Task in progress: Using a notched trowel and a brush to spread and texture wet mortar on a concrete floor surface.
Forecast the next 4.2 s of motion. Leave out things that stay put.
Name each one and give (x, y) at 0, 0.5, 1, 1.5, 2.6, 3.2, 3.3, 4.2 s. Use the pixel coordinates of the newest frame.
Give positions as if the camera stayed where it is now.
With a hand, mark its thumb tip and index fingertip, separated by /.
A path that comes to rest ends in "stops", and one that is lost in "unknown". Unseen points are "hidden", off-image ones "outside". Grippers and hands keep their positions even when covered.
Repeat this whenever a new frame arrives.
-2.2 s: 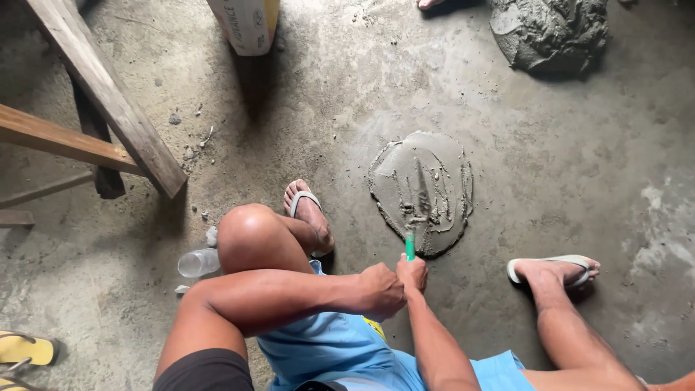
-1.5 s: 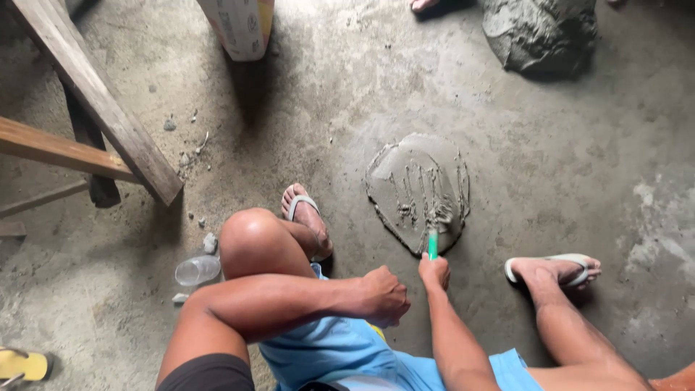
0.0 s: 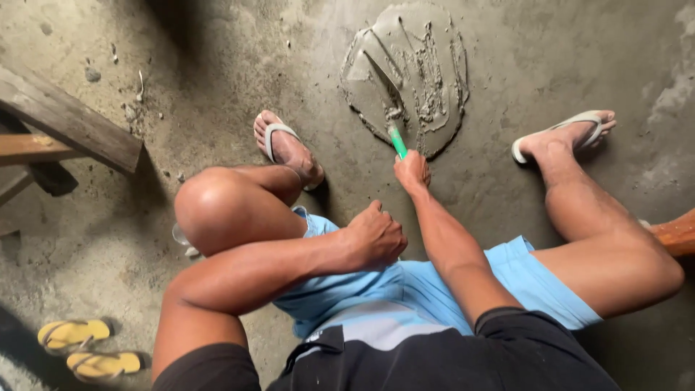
pointed trowel with green handle: (392, 126) (404, 138) (402, 119) (393, 120) (420, 147) (430, 133) (424, 137) (427, 113)
left hand: (393, 247)/(384, 250) (393, 238)/(383, 243) (396, 241)/(384, 249) (406, 240)/(395, 248) outside (444, 262)/(446, 260) (445, 271)/(450, 261) (437, 307)/(416, 284)
right hand: (400, 164)/(403, 166) (406, 169)/(407, 169) (407, 152)/(408, 152) (403, 157)/(404, 159) (413, 154)/(416, 162) (416, 160)/(421, 169) (417, 163)/(423, 172) (424, 144)/(428, 148)

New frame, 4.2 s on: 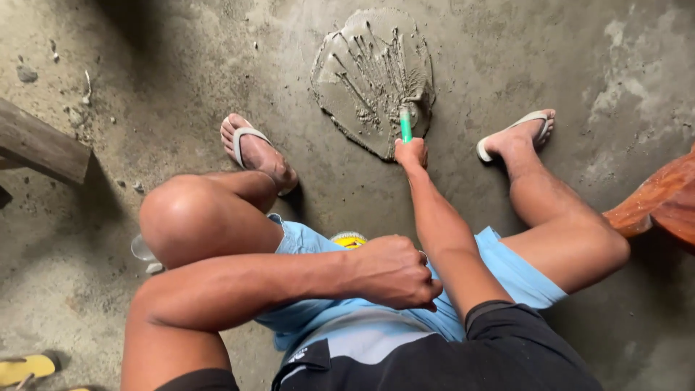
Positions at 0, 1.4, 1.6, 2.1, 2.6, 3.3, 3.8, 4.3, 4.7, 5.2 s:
pointed trowel with green handle: (404, 111) (388, 123) (379, 137) (399, 135) (417, 142) (405, 139) (457, 116) (410, 77) (382, 135) (368, 132)
left hand: (436, 306)/(413, 285) (421, 288)/(409, 281) (422, 288)/(407, 279) (415, 275)/(403, 276) (409, 265)/(402, 272) (416, 270)/(407, 274) (411, 248)/(407, 242) (416, 245)/(400, 250) (413, 256)/(397, 263) (426, 268)/(421, 269)
right hand: (401, 142)/(405, 146) (390, 153)/(393, 156) (382, 166)/(384, 169) (391, 162)/(396, 168) (399, 170)/(405, 179) (409, 172)/(418, 170) (450, 144)/(460, 153) (422, 112)/(437, 113) (398, 177)/(411, 157) (358, 172)/(366, 172)

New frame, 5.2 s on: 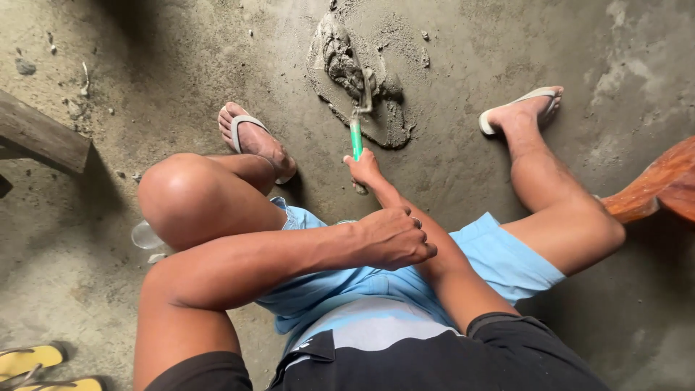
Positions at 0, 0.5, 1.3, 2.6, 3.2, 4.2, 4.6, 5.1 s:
pointed trowel with green handle: (355, 119) (376, 116) (356, 107) (327, 63) (394, 86) (371, 100) (404, 103) (388, 109)
left hand: (413, 248)/(409, 250) (418, 250)/(416, 249) (432, 264)/(411, 256) (448, 266)/(415, 238) (440, 275)/(429, 270) (419, 243)/(420, 228) (412, 224)/(402, 215) (403, 210)/(397, 215)
right hand: (345, 160)/(354, 160) (362, 155)/(367, 158) (349, 148)/(352, 153) (309, 93)/(309, 100) (375, 121)/(378, 124) (380, 129)/(388, 134) (402, 115)/(400, 135) (389, 130)/(388, 151)

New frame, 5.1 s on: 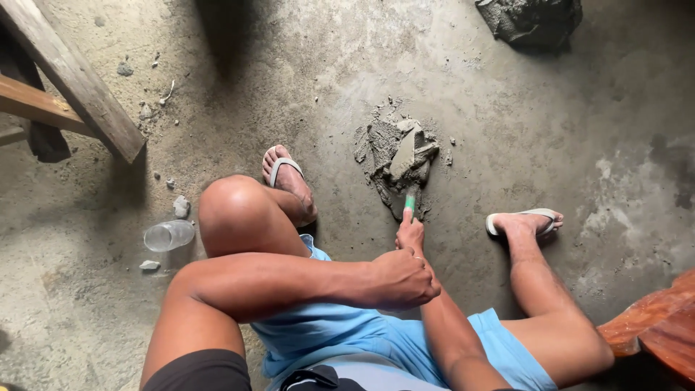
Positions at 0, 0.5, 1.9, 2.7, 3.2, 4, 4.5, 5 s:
pointed trowel with green handle: (412, 191) (407, 189) (394, 201) (425, 184) (454, 180) (393, 177) (395, 174) (414, 157)
left hand: (415, 286)/(408, 289) (415, 299)/(408, 296) (400, 297)/(403, 290) (395, 289)/(403, 279) (387, 280)/(397, 271) (434, 301)/(429, 303) (426, 305)/(419, 308) (421, 302)/(417, 299)
right hand: (408, 209)/(402, 228) (409, 207)/(401, 222) (366, 218)/(374, 219) (410, 219)/(422, 209) (437, 209)/(443, 205) (382, 223)/(386, 223) (377, 219)/(384, 219) (406, 188)/(413, 194)

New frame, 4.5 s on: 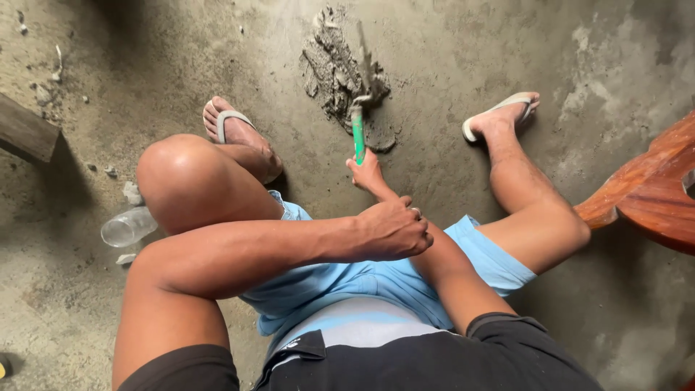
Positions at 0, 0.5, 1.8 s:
pointed trowel with green handle: (356, 111) (371, 87) (412, 150)
left hand: (412, 236)/(407, 240) (407, 234)/(403, 232) (397, 218)/(391, 214)
right hand: (349, 163)/(356, 162) (371, 124)/(379, 128) (456, 135)/(463, 138)

